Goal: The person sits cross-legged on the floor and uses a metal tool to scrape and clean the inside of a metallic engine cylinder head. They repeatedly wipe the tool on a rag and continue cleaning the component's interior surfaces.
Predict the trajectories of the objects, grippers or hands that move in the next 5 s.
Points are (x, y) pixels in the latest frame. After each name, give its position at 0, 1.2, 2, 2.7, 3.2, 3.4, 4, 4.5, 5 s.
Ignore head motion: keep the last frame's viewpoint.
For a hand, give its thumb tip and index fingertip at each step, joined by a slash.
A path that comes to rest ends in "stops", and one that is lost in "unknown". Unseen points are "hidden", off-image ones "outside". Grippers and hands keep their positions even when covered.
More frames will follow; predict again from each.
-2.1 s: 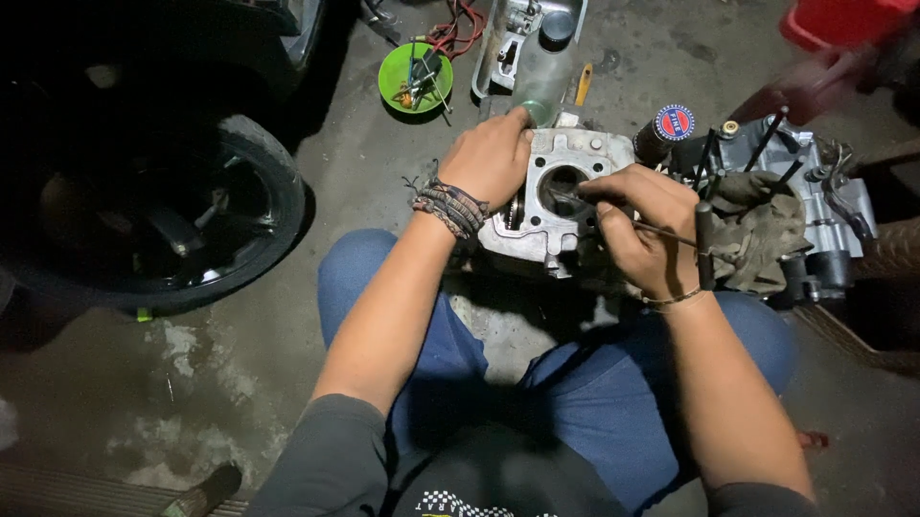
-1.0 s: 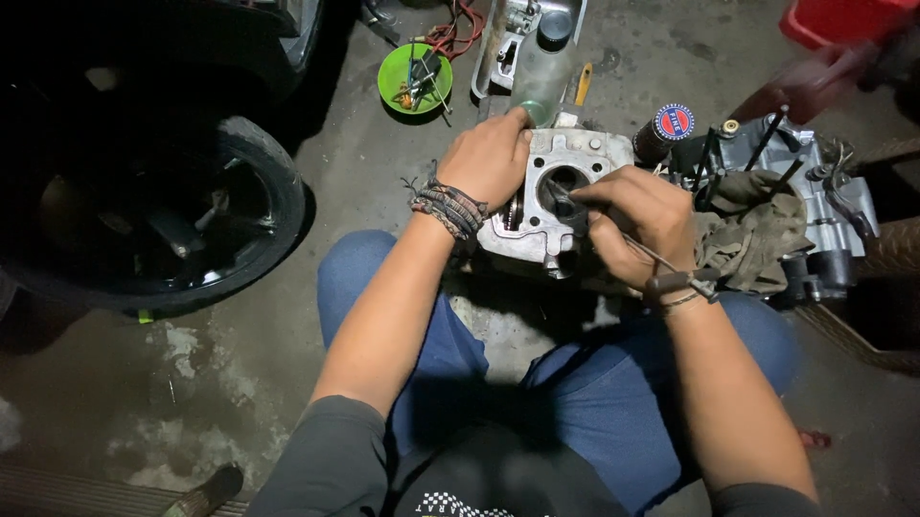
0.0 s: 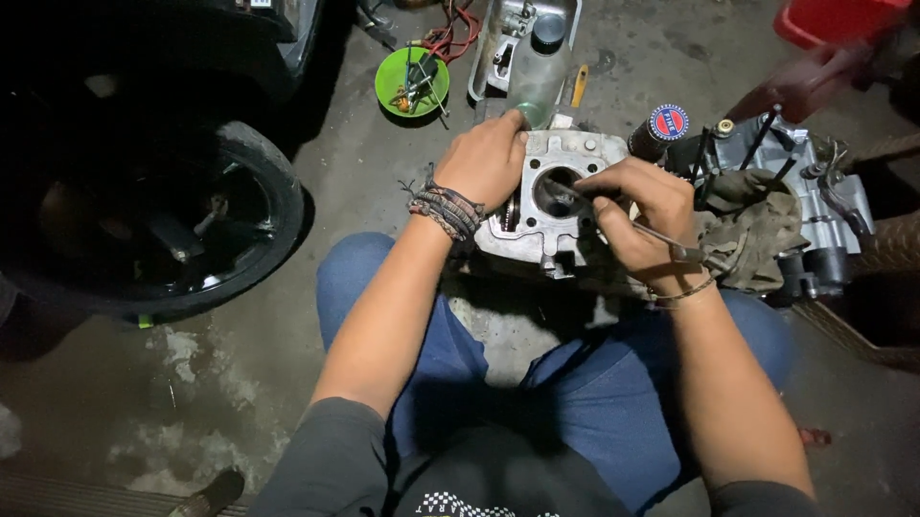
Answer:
metal T-handle scraping tool: (641, 228) (639, 232) (652, 227) (655, 224) (660, 226) (659, 230) (669, 226) stops
right hand: (599, 194)/(579, 187) (602, 191)/(580, 187) (604, 195)/(582, 191) (608, 200)/(591, 194) (614, 204)/(591, 200) (602, 208)/(585, 204) (615, 202)/(600, 200) (610, 191)/(594, 190) (616, 195)/(596, 191)

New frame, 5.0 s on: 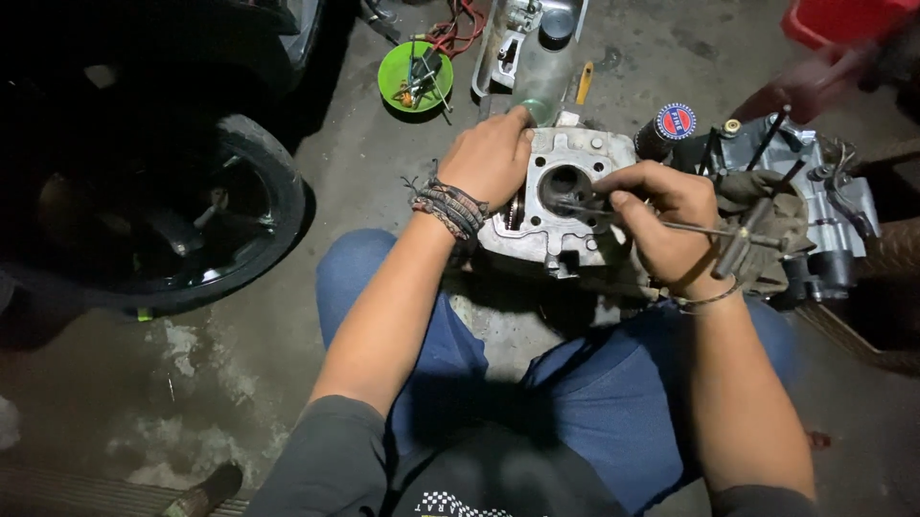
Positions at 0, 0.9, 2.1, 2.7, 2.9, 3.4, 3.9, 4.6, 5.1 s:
metal T-handle scraping tool: (673, 225) (664, 222) (658, 227) (653, 230) (663, 228) (659, 230) (655, 233) (655, 232) (664, 232)
right hand: (620, 194)/(600, 190) (612, 186)/(591, 180) (609, 187)/(587, 180) (604, 189)/(583, 183) (611, 186)/(589, 185) (601, 194)/(584, 193) (602, 192)/(582, 185) (612, 195)/(588, 192) (619, 200)/(591, 196)

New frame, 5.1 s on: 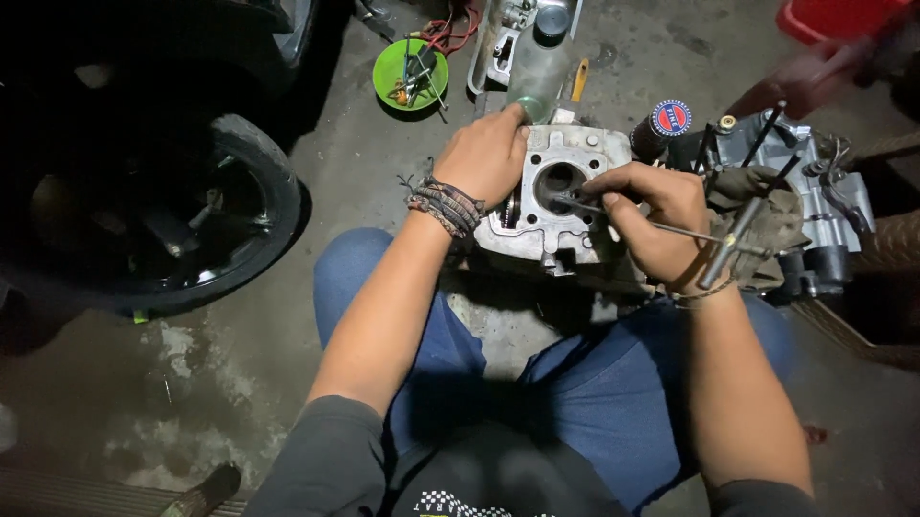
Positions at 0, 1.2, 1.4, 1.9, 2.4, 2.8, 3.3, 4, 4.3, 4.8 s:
metal T-handle scraping tool: (663, 227) (692, 228) (694, 227) (692, 228) (692, 223) (694, 226) (686, 234) (681, 227) stops
right hand: (617, 195)/(589, 191) (656, 200)/(625, 178) (658, 201)/(627, 178) (657, 206)/(625, 184) (658, 198)/(629, 175) (662, 198)/(632, 177) (650, 207)/(619, 192) (639, 194)/(617, 177) (642, 193)/(619, 172) (638, 184)/(609, 177)

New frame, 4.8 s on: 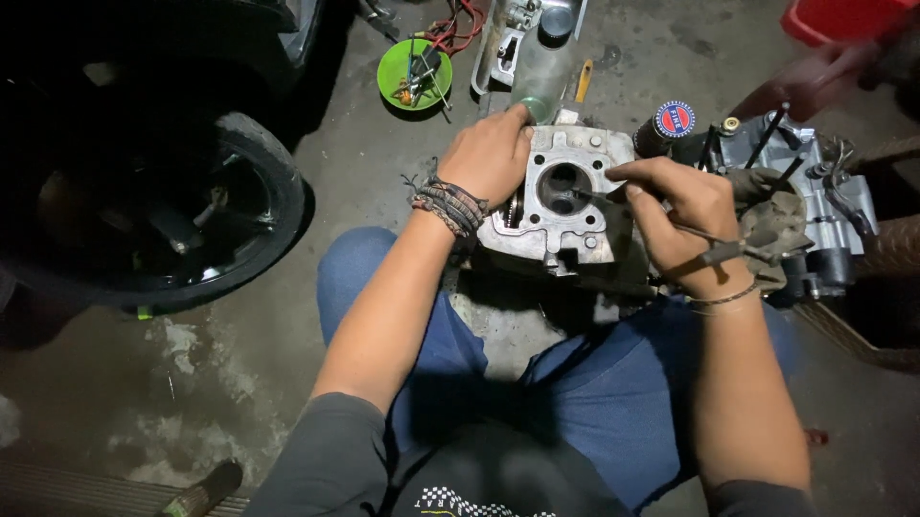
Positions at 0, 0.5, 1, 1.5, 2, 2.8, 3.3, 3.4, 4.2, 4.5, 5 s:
metal T-handle scraping tool: (678, 227) (674, 229) (673, 229) (682, 232) (686, 227) (694, 225) (687, 235) (686, 234) (693, 242) (693, 246) (707, 237)
right hand: (641, 185)/(612, 178) (636, 182)/(608, 178) (631, 181)/(605, 179) (643, 186)/(610, 179) (642, 195)/(620, 174) (656, 188)/(632, 161) (650, 202)/(621, 181) (649, 205)/(620, 181) (655, 208)/(626, 177) (655, 206)/(627, 174) (668, 193)/(643, 170)

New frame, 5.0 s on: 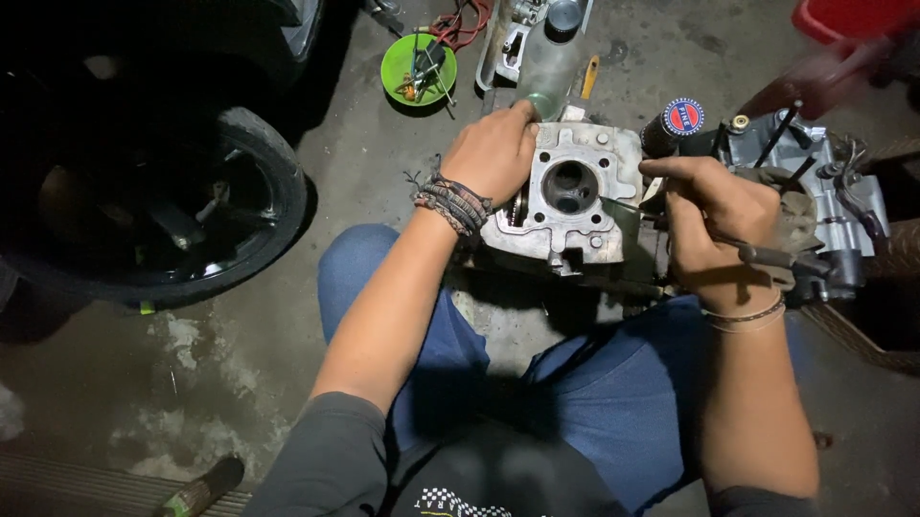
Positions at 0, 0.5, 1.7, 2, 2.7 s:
metal T-handle scraping tool: (714, 237) (724, 231) (689, 222) (618, 214) (652, 209)
right hand: (675, 191)/(650, 168) (686, 196)/(656, 173) (640, 171)/(614, 166) (581, 186)/(578, 169) (645, 191)/(619, 165)

